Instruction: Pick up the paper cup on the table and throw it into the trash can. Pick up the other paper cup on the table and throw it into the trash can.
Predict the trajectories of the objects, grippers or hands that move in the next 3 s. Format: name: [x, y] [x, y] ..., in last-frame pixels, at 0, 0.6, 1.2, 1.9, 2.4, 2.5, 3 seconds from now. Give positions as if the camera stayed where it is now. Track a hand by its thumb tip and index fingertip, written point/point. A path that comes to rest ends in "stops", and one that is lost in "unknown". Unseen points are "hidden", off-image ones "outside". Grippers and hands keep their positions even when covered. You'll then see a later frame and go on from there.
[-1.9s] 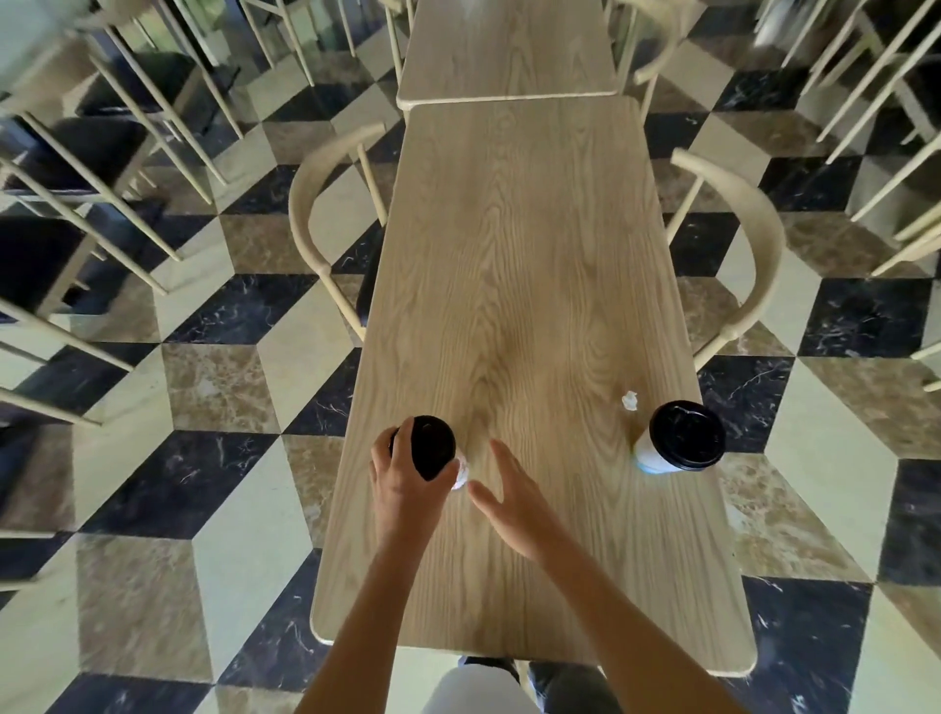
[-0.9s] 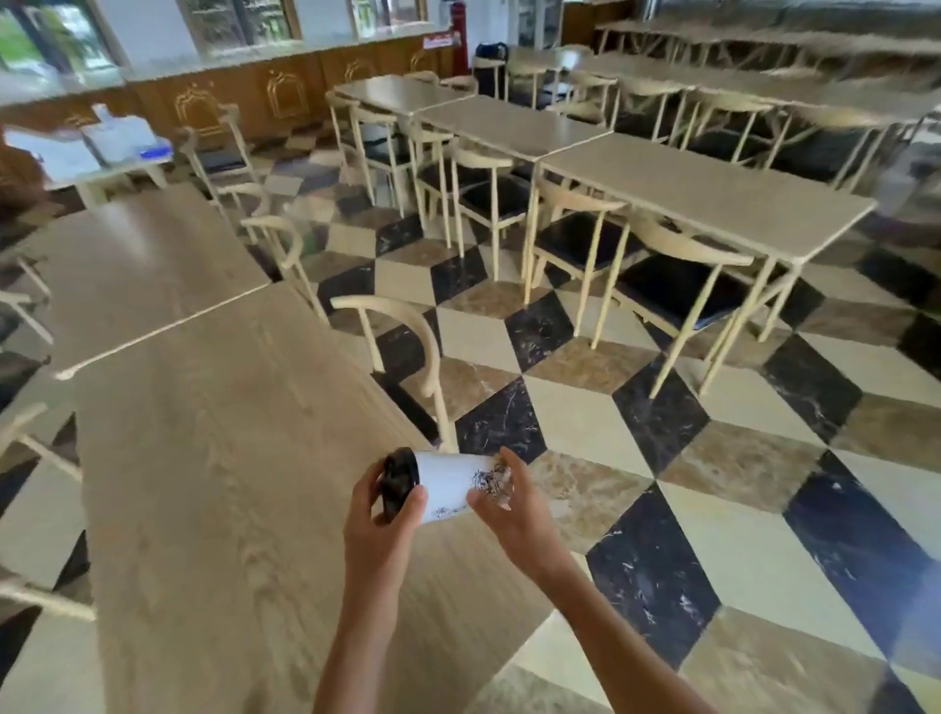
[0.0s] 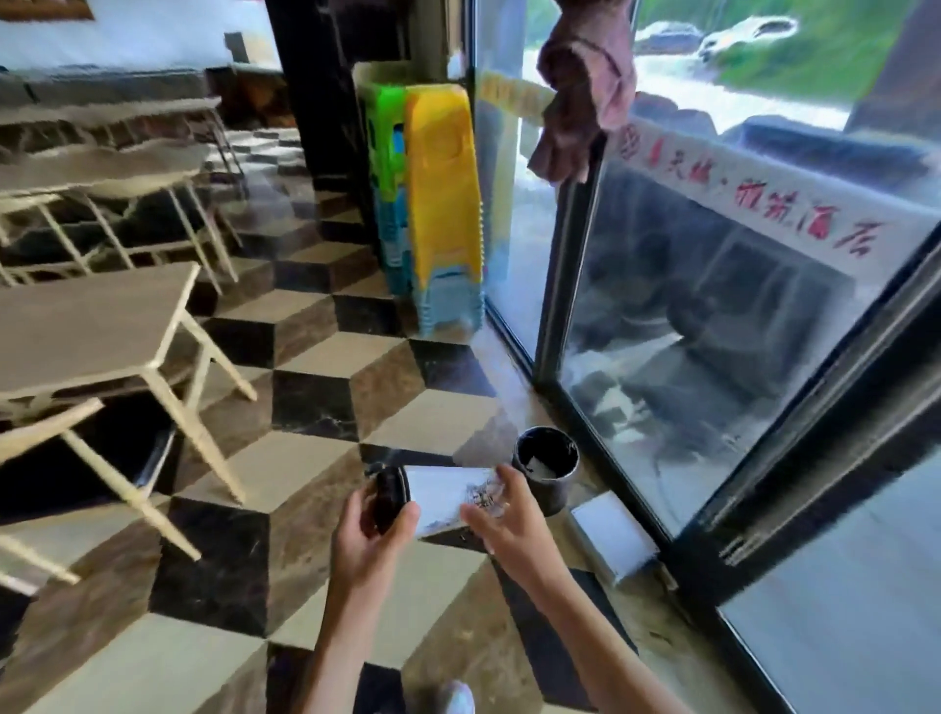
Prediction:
white patterned paper cup with black lid: [440, 499] [543, 383] [568, 402] [545, 471] [544, 479] stops
left hand: [422, 509]/[400, 485] [534, 358]/[516, 348] [562, 374]/[554, 363] [539, 437]/[531, 440] [544, 415]/[533, 416] [547, 396]/[536, 394] [574, 235]/[557, 223]
right hand: [461, 509]/[495, 467] [557, 377]/[580, 365] [583, 384]/[597, 381] [557, 450]/[569, 455] [562, 428]/[572, 430] [566, 406]/[577, 408] [595, 247]/[616, 238]

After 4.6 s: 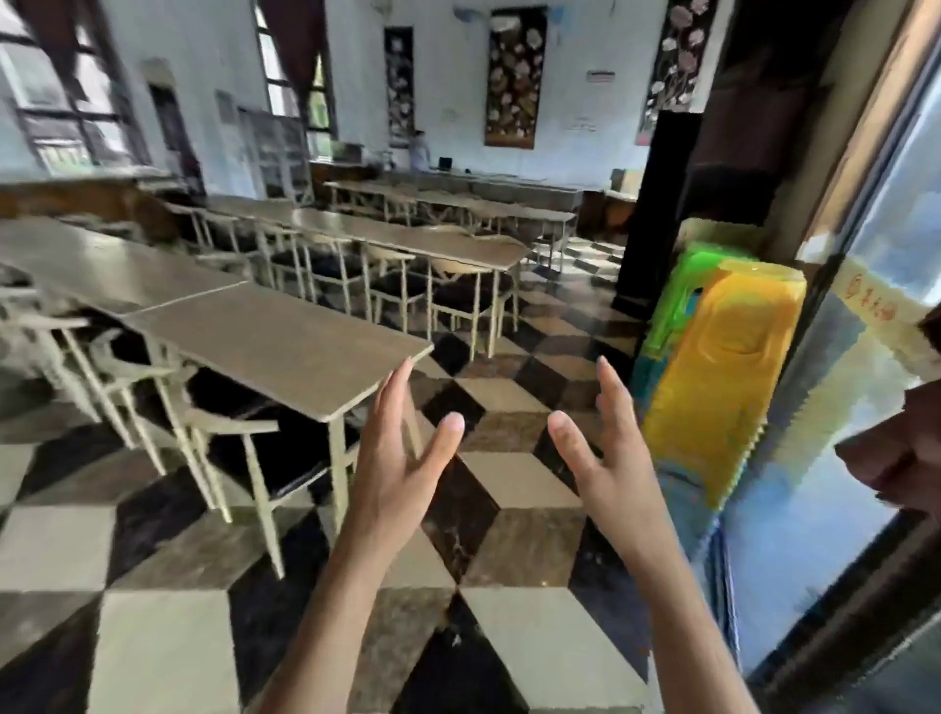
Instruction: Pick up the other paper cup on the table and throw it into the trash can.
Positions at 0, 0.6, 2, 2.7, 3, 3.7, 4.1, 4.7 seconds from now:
right hand: [554, 413]/[596, 351] outside outside outside outside outside outside outside

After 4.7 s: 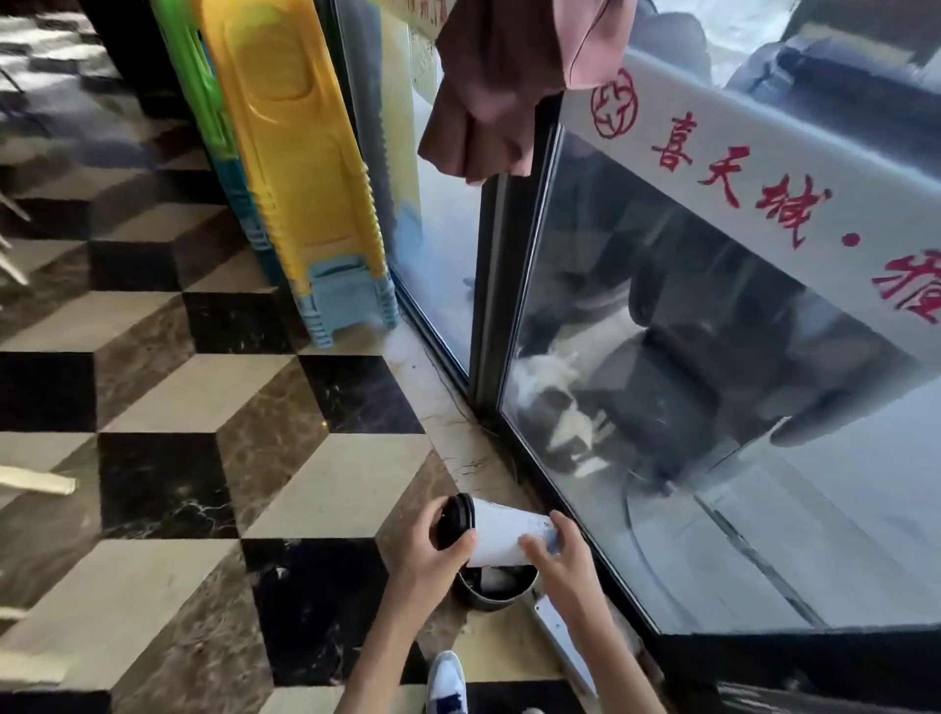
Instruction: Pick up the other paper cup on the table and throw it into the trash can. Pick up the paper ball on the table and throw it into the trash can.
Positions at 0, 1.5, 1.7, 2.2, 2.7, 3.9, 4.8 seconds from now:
white and blue paper cup with black lid: [497, 533] [497, 552] [497, 552] hidden hidden hidden hidden
left hand: [479, 537]/[468, 504] [484, 503]/[469, 486] [473, 447]/[453, 426] [364, 265]/[312, 206] outside unknown
right hand: [521, 538]/[545, 513] [500, 507]/[512, 494] [495, 442]/[511, 426] [443, 247]/[470, 198] [118, 276]/[165, 164] unknown

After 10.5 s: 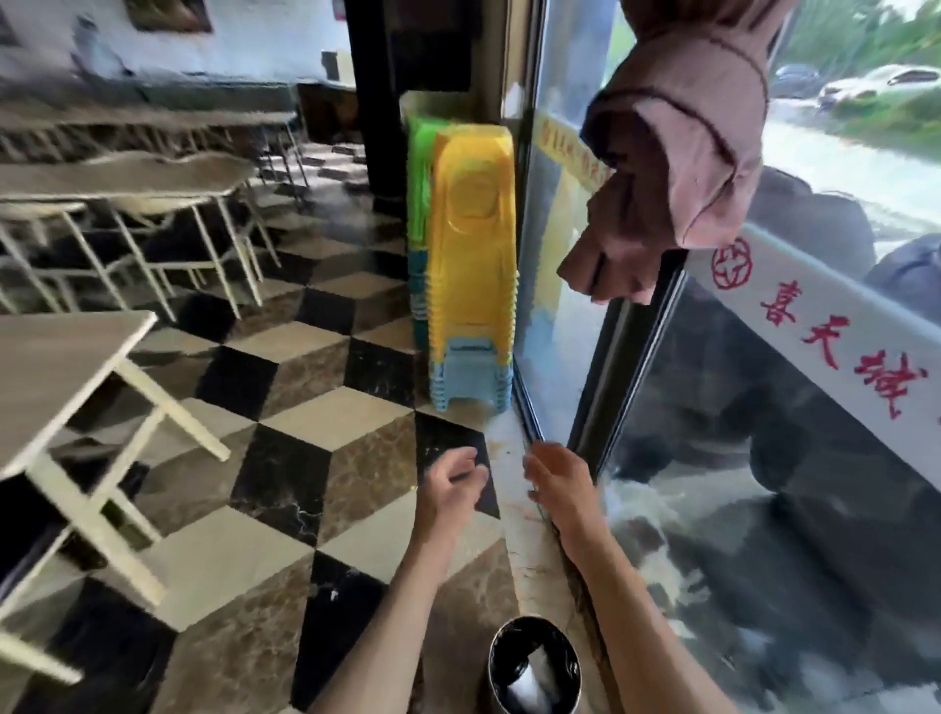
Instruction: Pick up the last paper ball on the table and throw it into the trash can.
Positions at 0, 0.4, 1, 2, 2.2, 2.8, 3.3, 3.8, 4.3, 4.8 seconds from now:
small white paper ball: hidden hidden hidden hidden hidden hidden hidden outside outside [542, 688]
left hand: [485, 470]/[483, 452] [76, 685]/[75, 638] unknown
right hand: [525, 460]/[521, 455] [179, 620]/[176, 630] unknown

